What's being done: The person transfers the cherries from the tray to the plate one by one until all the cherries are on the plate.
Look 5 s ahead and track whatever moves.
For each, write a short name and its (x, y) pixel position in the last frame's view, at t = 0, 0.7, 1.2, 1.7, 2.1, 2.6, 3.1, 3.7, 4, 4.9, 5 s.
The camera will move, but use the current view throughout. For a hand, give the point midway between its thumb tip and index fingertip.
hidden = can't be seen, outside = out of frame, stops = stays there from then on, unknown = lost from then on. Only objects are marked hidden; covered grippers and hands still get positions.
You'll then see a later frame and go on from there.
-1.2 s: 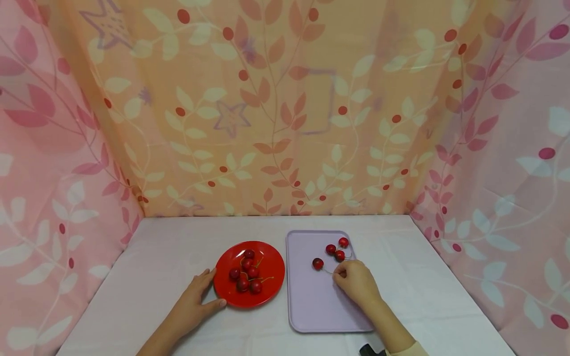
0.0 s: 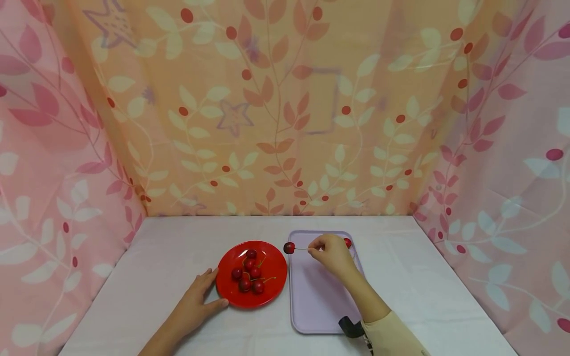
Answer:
dark red cherry: (289, 248) (266, 253) (259, 258) stops
right hand: (308, 252) (284, 253) (277, 258) (274, 262) (276, 261) (288, 255) (306, 250) (328, 244) (338, 244) (347, 250) (346, 251)

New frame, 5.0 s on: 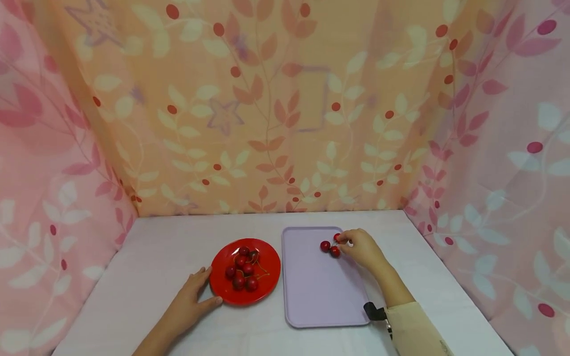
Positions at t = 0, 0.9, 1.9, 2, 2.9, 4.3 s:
red cherry: (325, 246) (324, 250) (312, 248) (309, 246) (281, 252) (257, 270)
right hand: (338, 246) (335, 247) (323, 245) (321, 245) (292, 248) (267, 264)

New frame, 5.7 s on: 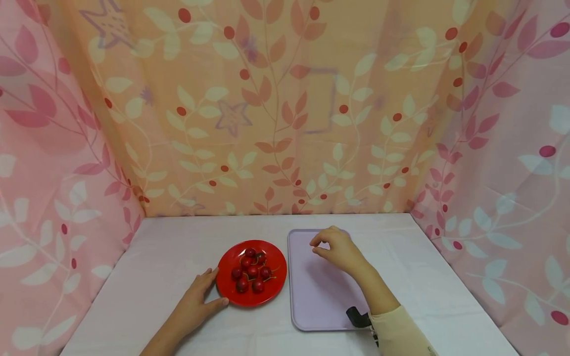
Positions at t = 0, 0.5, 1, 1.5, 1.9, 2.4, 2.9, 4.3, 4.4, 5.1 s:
red cherry: (341, 255) (341, 255) (341, 255) (341, 255) (341, 255) (341, 255) (343, 256) (336, 247) (332, 245) (305, 236)
right hand: (312, 250) (334, 247) (349, 252) (354, 253) (354, 255) (351, 259) (351, 261) (344, 255) (340, 253) (313, 244)

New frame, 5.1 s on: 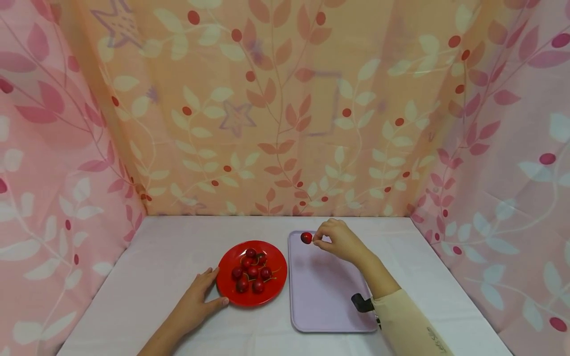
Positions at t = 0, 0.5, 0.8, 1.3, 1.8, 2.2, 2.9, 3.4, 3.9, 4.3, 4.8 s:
red cherry: (306, 237) (283, 236) (273, 241) (265, 244) (263, 250) stops
right hand: (314, 245) (291, 244) (280, 248) (273, 250) (271, 253) (269, 255) (284, 247) (302, 240) (326, 239) (338, 245) (340, 250)

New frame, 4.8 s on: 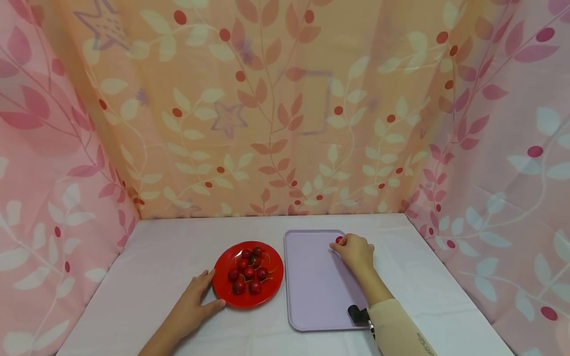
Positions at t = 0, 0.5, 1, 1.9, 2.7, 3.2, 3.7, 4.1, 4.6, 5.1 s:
bright red cherry: (339, 240) (340, 240) (336, 240) (330, 236) (315, 225) (296, 226) (281, 236) (273, 243) (269, 252) (266, 259)
right hand: (335, 248) (337, 250) (341, 250) (338, 244) (321, 232) (303, 233) (288, 243) (280, 250) (277, 257) (273, 263)

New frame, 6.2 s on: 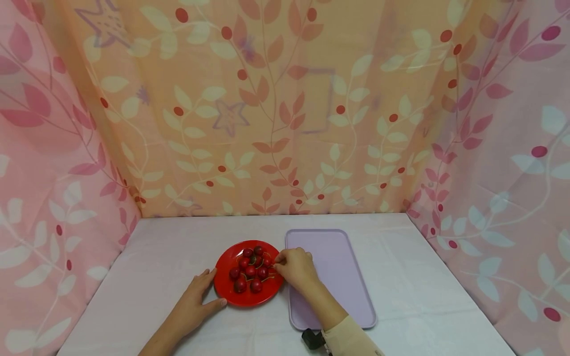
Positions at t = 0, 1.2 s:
right hand: (273, 266) (289, 264)

